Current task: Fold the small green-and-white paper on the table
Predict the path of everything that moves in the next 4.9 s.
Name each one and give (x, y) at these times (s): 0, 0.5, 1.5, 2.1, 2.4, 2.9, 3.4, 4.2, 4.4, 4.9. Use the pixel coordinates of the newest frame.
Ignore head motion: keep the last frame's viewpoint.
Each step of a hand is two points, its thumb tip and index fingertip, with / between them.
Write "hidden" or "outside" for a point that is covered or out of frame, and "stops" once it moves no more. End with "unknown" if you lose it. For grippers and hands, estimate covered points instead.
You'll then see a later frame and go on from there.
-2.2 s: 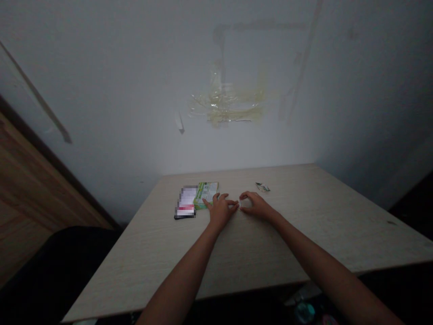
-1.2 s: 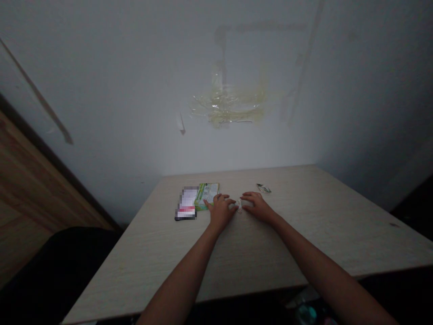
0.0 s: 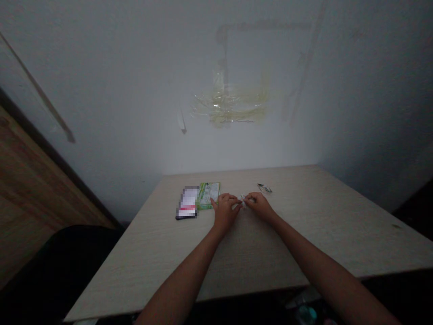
small green-and-white paper: (242, 201) (241, 201) (240, 203) (240, 203) (240, 203) (239, 204) (239, 207) stops
left hand: (241, 205)/(242, 204) (239, 204)/(240, 202) (239, 204)/(239, 201) (241, 204)/(239, 201) (240, 203)/(239, 201) (238, 204)/(238, 202) (235, 206)/(237, 204) (233, 211)/(236, 210) stops
right hand: (244, 200)/(245, 202) (243, 203)/(241, 203) (242, 203)/(240, 203) (242, 203)/(241, 203) (242, 203)/(241, 203) (243, 203)/(240, 202) (244, 206)/(240, 204) stops

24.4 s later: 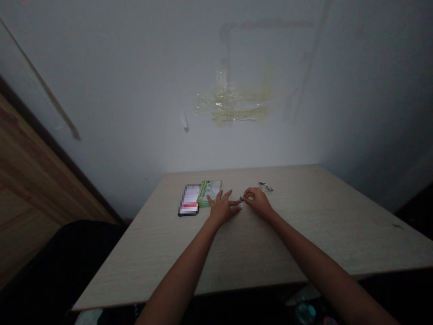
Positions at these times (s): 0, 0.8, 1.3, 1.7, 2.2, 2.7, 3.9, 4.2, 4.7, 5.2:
right hand: (243, 199)/(244, 197) (243, 195)/(243, 195) (242, 199)/(243, 200) (242, 200)/(242, 198) (242, 203)/(242, 198) (242, 207)/(242, 199) (242, 208)/(243, 199) (241, 209)/(242, 199) (242, 207)/(242, 200) (242, 205)/(241, 199)

